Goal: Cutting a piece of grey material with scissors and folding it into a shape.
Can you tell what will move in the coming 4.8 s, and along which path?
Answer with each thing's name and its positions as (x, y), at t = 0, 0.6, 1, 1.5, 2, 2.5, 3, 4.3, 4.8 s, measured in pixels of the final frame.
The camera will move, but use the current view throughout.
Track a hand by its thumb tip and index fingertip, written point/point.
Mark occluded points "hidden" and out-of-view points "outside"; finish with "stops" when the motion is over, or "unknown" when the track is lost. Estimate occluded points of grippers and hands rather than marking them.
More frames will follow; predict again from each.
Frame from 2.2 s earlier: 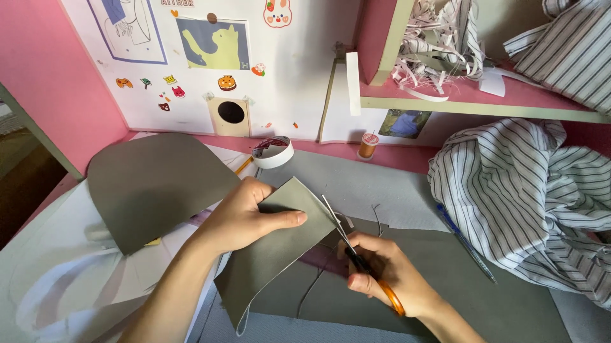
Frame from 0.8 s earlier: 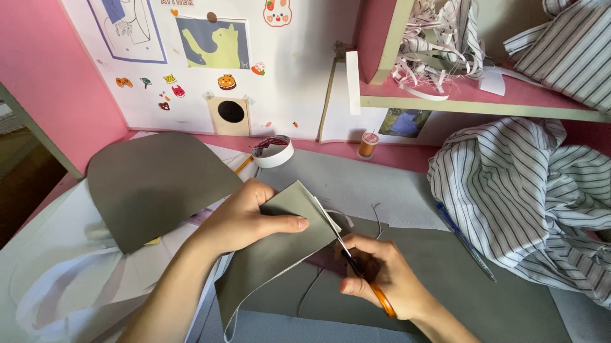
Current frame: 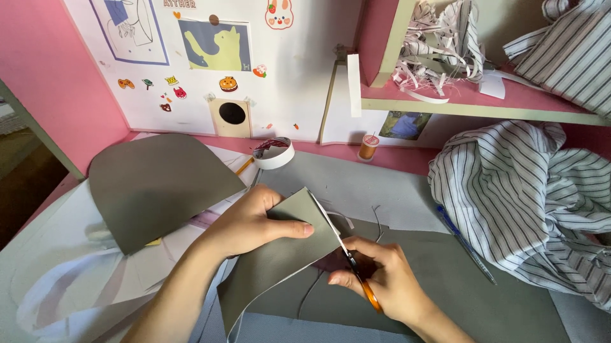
rectangular piece of grey material: (277, 257) (288, 259) (287, 266) (283, 267) (295, 266) (292, 273) (292, 272) (311, 265) (327, 265)
orange-handled scissors: (349, 258) (350, 264) (351, 263) (350, 259) (354, 262) (354, 260) (360, 234) (378, 220) (393, 212)
left hand: (311, 232)/(278, 234) (318, 226)/(270, 228) (323, 231)/(271, 231) (321, 229)/(273, 230) (324, 220)/(281, 233) (330, 228)/(288, 238) (328, 224)/(285, 235) (331, 220)/(297, 232) (347, 272)/(352, 233)
right hand: (328, 282)/(330, 260) (329, 283)/(328, 263) (333, 270)/(330, 264) (333, 271)/(329, 262) (335, 274)/(337, 272) (337, 270)/(334, 266) (342, 238)/(349, 250) (353, 240)/(355, 228) (364, 228)/(373, 218)

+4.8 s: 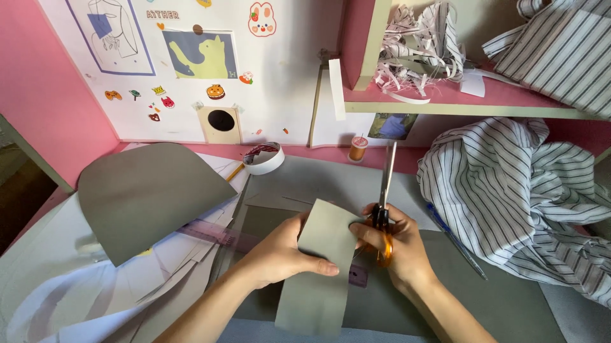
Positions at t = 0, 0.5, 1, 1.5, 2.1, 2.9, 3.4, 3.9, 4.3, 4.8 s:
rectangular piece of grey material: (318, 267) (335, 204) (319, 201) (333, 205) (342, 232) (318, 228) (319, 227) (321, 224) stops
orange-handled scissors: (382, 212) (420, 198) (393, 203) (402, 200) (383, 212) (357, 229) (369, 222) (376, 217) (368, 222) (373, 218)
left hand: (337, 272)/(341, 234) (299, 222)/(291, 210) (280, 189)/(278, 188) (287, 185)/(300, 185) (328, 250)/(331, 192) (315, 208)/(295, 211) (320, 210)/(310, 212) (325, 226)/(323, 217) (323, 220)/(321, 216) (328, 231)/(322, 211)
right hand: (354, 228)/(362, 219) (384, 203)/(398, 197) (360, 221)/(372, 209) (367, 213)/(380, 203) (354, 239)/(366, 227) (327, 251)/(328, 228) (334, 237)/(346, 234) (343, 233)/(352, 226) (338, 246)/(341, 225) (343, 241)/(347, 224)

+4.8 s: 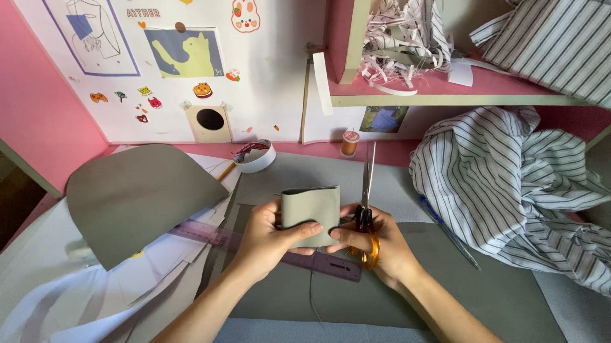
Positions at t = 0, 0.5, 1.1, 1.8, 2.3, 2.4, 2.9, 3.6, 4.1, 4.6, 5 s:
rectangular piece of grey material: (310, 216) (308, 215) (306, 213) (303, 220) (267, 195) (271, 195) (279, 201) (279, 201) (276, 198) (279, 199) (287, 204)
orange-handled scissors: (364, 212) (366, 214) (368, 214) (369, 214) (339, 234) (337, 238) stops
left hand: (318, 228)/(312, 208) (316, 223)/(316, 215) (313, 220)/(312, 221) (320, 225)/(318, 218) (285, 195)/(280, 196) (288, 196)/(286, 200) (300, 203)/(296, 199) (300, 205)/(299, 204) (297, 202)/(293, 198) (300, 205)/(296, 202) (308, 211)/(303, 206)
right hand: (334, 237)/(338, 219) (335, 241)/(339, 219) (334, 236)/(340, 219) (335, 234)/(343, 210) (321, 250)/(317, 231) (320, 256)/(321, 246) (320, 256)/(324, 253) (313, 256)/(324, 252) (312, 255)/(338, 255) (318, 258)/(328, 258) (315, 256)/(330, 252)

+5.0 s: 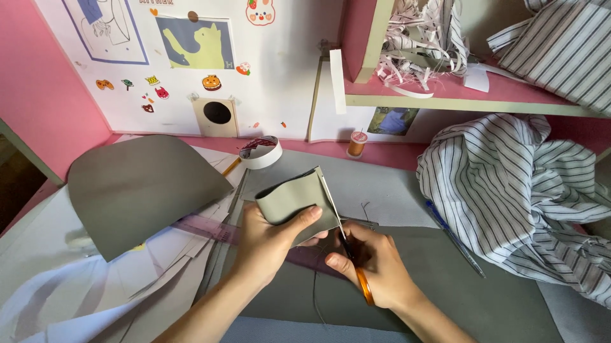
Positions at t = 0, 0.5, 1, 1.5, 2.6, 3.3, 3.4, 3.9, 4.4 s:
rectangular piece of grey material: (298, 203) (293, 200) (304, 209) (307, 211) (315, 219) (311, 216) (309, 214) (308, 211) (316, 223)
orange-handled scissors: (345, 242) (345, 241) (347, 243) (348, 243) (353, 239) (367, 219) (370, 212) (368, 213) (391, 199)
left hand: (319, 211)/(314, 205) (317, 209)/(311, 201) (326, 218)/(318, 211) (328, 221)/(320, 216) (336, 227)/(333, 223) (331, 223)/(324, 217) (330, 222)/(322, 220) (328, 221)/(320, 213) (252, 192)/(339, 202)
right hand: (324, 257)/(338, 254) (322, 256)/(343, 256) (330, 255)/(326, 249) (341, 249)/(335, 255) (350, 253)/(335, 252) (350, 217)/(357, 247) (354, 217)/(352, 230) (350, 222)/(346, 232) (362, 224)/(362, 203)

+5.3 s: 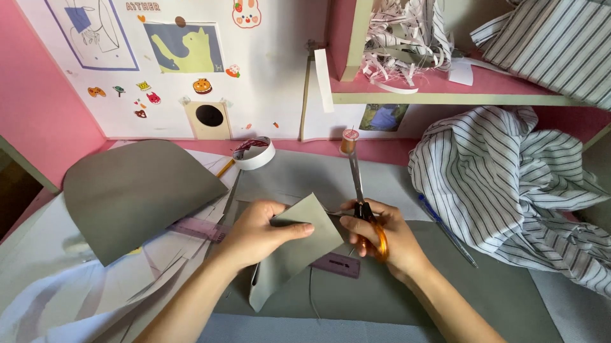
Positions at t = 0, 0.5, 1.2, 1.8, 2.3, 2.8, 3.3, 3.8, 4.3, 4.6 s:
rectangular piece of grey material: (294, 245) (277, 225) (276, 234) (274, 235) (275, 235) (276, 238) (278, 243) stops
orange-handled scissors: (364, 210) (342, 233) (341, 239) stops
left hand: (313, 229)/(311, 231) (296, 203)/(281, 213) (302, 213)/(248, 214) (301, 212)/(255, 218) (297, 201)/(250, 215) (301, 204)/(261, 221) (307, 208)/(285, 227) (304, 207)/(269, 223) stops
right hand: (341, 221)/(338, 214) (326, 252)/(321, 244) (321, 255)/(319, 248) (319, 258)/(324, 251) (317, 260)/(326, 255) (320, 253)/(327, 249) (315, 256)/(317, 249) (313, 259)/(320, 249) (319, 250)/(328, 254) (317, 252)/(323, 256)

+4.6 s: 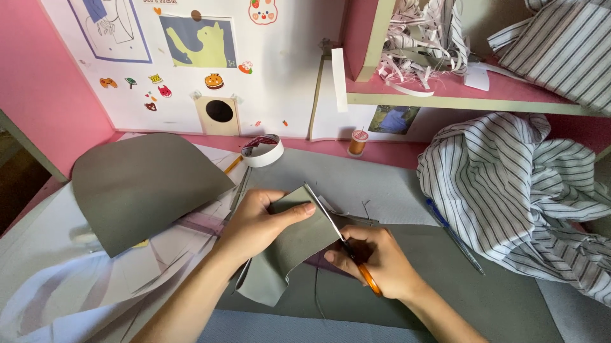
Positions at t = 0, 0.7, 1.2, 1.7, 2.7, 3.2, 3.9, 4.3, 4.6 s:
rectangular piece of grey material: (288, 242) (293, 239) (306, 266) (315, 258) (250, 246) (299, 252) (354, 216) (338, 194) (344, 227)
orange-handled scissors: (346, 244) (374, 213) (389, 204) (394, 202) (393, 211) (378, 207) (381, 242) stops
left hand: (316, 206)/(279, 224) (316, 208)/(276, 222) (327, 229)/(278, 226) (320, 211)/(310, 229) (279, 196)/(323, 181) (303, 199)/(307, 186) (336, 262)/(340, 239) (292, 192)/(282, 166) (345, 234)/(338, 236)
right hand: (325, 254)/(331, 258) (349, 226)/(349, 219) (357, 226)/(364, 213) (364, 206)/(370, 206) (374, 241)/(399, 205) (378, 206)/(388, 195) (386, 199)/(388, 208) (384, 207)/(388, 202) (346, 239)/(349, 236)

